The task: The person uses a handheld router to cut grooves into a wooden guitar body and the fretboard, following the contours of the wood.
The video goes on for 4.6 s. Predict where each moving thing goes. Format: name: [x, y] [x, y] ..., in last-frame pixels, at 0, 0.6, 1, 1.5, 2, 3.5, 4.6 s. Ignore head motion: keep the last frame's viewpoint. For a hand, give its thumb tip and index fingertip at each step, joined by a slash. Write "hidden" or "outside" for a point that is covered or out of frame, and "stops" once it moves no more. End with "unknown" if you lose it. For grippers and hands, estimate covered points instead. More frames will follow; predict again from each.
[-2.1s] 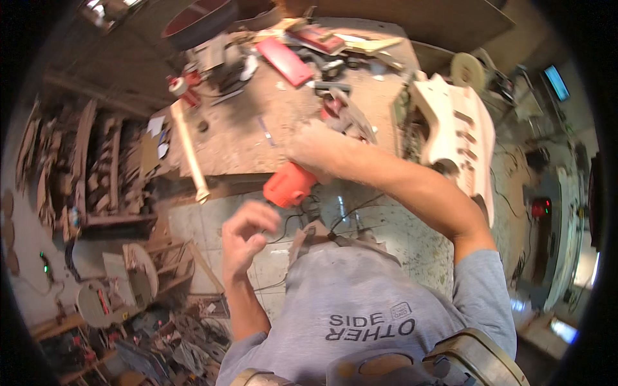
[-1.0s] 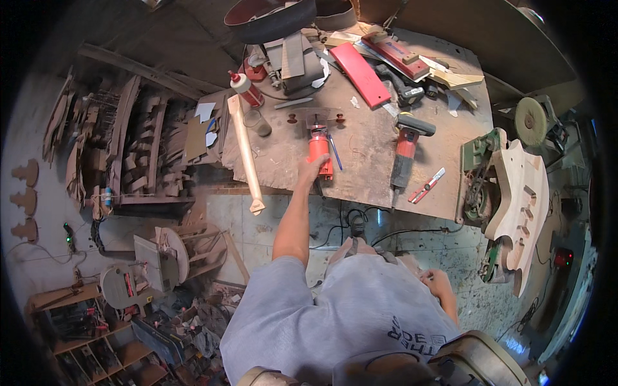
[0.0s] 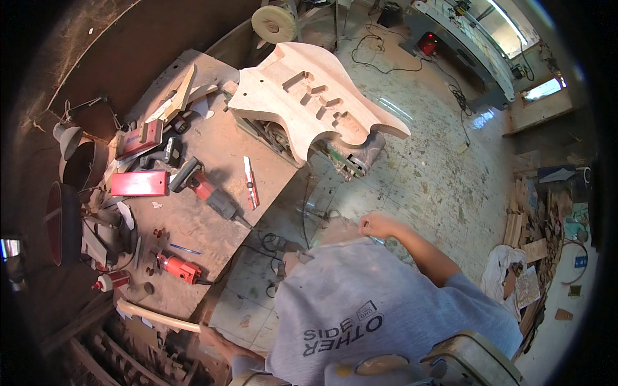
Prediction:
wooden guitar neck with fretboard: [166, 320] [201, 326] [460, 102] [464, 143] [434, 170] [428, 168] [396, 177]
left hand: [200, 321]/[205, 326] [303, 267]/[287, 268] [414, 197]/[390, 162] [353, 145]/[332, 122] [360, 164]/[348, 133] [374, 177]/[361, 171] [327, 118]/[323, 113]
right hand: [361, 233]/[362, 230] [367, 263]/[314, 226] [446, 106]/[425, 68] [451, 169]/[444, 147] [424, 212]/[422, 186] [428, 199]/[424, 184] [390, 194]/[400, 172]

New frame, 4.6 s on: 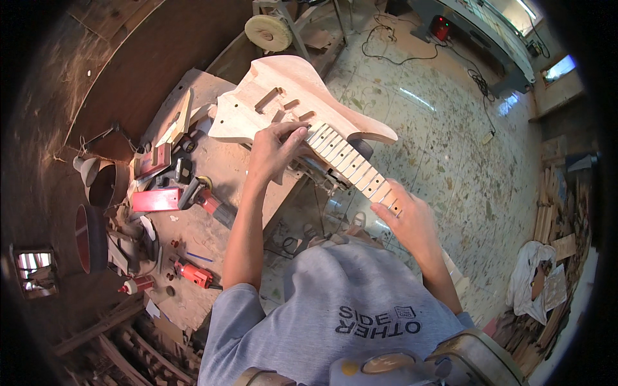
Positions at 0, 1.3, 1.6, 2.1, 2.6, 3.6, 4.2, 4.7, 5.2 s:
wooden guitar neck with fretboard: [379, 189] [356, 188] [359, 188] [360, 191] [371, 193] [397, 213] [407, 223] [404, 222] [402, 220]
left hand: [304, 132]/[302, 126] [303, 145]/[294, 135] [300, 138]/[296, 130] [297, 162]/[294, 148] [314, 195]/[309, 181] [425, 255]/[429, 240] [415, 253]/[417, 233] [409, 250]/[413, 230] [408, 248]/[411, 229]
right hand: [375, 207]/[389, 181] [373, 225]/[366, 177] [371, 222]/[367, 174] [370, 223]/[363, 176] [371, 219]/[362, 168] [365, 175]/[353, 142] [437, 172]/[421, 173] [435, 185]/[423, 186] [429, 204]/[418, 204]

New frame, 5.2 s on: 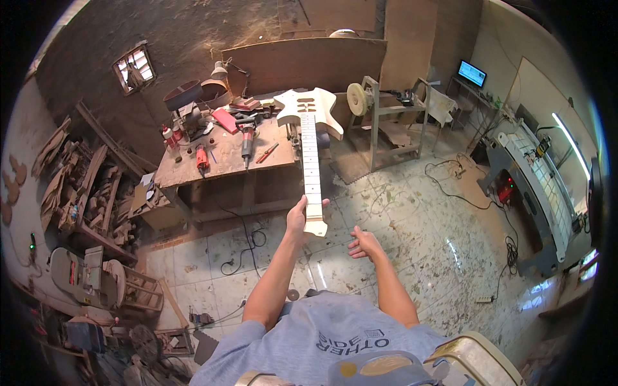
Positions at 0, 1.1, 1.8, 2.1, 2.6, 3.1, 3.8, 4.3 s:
wooden guitar neck with fretboard: [311, 168] [309, 155] [309, 128] [313, 100] [293, 61] [277, 91] [234, 158] [226, 165]
left hand: [304, 195]/[317, 193] [315, 177]/[318, 183] [303, 132]/[316, 132] [296, 90]/[316, 96] [280, 17]/[300, 34] [277, 43]/[295, 61] [264, 200]/[259, 201] [239, 186]/[230, 192]
right hand: [356, 226]/[352, 234] [357, 235]/[353, 243] [346, 177]/[330, 187] [328, 117]/[315, 125] [308, 82]/[297, 98] [305, 79]/[294, 95] [250, 161]/[253, 149] [291, 195]/[298, 193]

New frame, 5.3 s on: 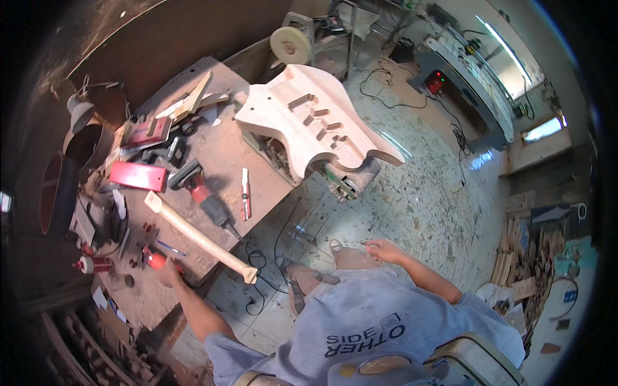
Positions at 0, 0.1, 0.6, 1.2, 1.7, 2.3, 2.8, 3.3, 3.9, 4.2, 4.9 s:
orange handheld router: [158, 262] [158, 266] [224, 315] [478, 236] [451, 137] [393, 127] [393, 117] [400, 118] [371, 110] [364, 107] [357, 99]
left hand: [171, 258]/[162, 268] [169, 261]/[163, 270] [233, 316]/[205, 321] [412, 255]/[417, 231] [380, 175]/[374, 158] [307, 154]/[300, 160] [382, 106]/[379, 77] [369, 72]/[362, 64] [312, 155]/[303, 135] [304, 154]/[299, 138] [296, 147]/[294, 132]
right hand: [366, 249]/[366, 246] [367, 252]/[367, 248] [371, 271]/[352, 261] [414, 256]/[399, 225] [410, 148]/[406, 114] [352, 136]/[351, 115] [353, 134]/[345, 100] [353, 132]/[350, 112] [344, 127]/[345, 109] [344, 126]/[341, 107] [335, 115]/[338, 98]

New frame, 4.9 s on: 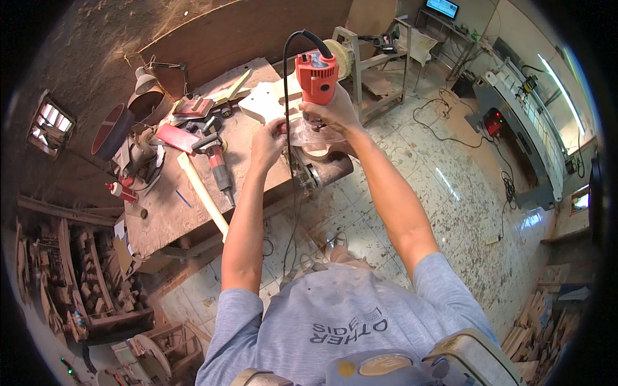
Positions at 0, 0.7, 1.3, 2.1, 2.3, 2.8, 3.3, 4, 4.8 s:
orange handheld router: [318, 91] [327, 98] [334, 106] [337, 108] [335, 107] [328, 99] [323, 92] [325, 97] [336, 110]
left hand: [285, 135]/[286, 122] [288, 142]/[291, 128] [293, 150]/[297, 135] [293, 151]/[297, 134] [293, 149]/[296, 132] [289, 140]/[292, 127] [287, 134]/[289, 120] [288, 137]/[291, 124] [295, 150]/[298, 136]
right hand: [301, 105]/[310, 92] [306, 114]/[315, 101] [314, 122]/[322, 112] [315, 125]/[324, 112] [313, 124]/[323, 110] [307, 114]/[318, 99] [303, 107]/[314, 90] [306, 111]/[317, 94] [314, 127]/[327, 108]

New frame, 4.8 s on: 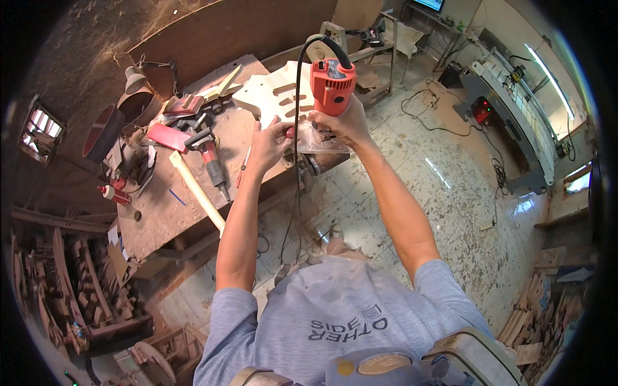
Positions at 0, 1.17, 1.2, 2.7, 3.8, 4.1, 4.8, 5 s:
orange handheld router: [331, 99] [321, 84] [321, 83] [318, 83] [362, 111] [375, 122] [403, 178] [389, 199]
left hand: [291, 140]/[294, 126] [284, 123]/[286, 111] [284, 123]/[286, 111] [282, 124]/[285, 113] [295, 151]/[299, 133] [315, 127]/[298, 96] [373, 185]/[382, 159] [360, 213]/[371, 185]
right hand: [312, 115]/[324, 96] [302, 97]/[313, 81] [302, 96]/[312, 81] [300, 96]/[310, 80] [338, 129]/[349, 115] [364, 146]/[377, 105] [391, 191]/[398, 162] [378, 211]/[383, 183]

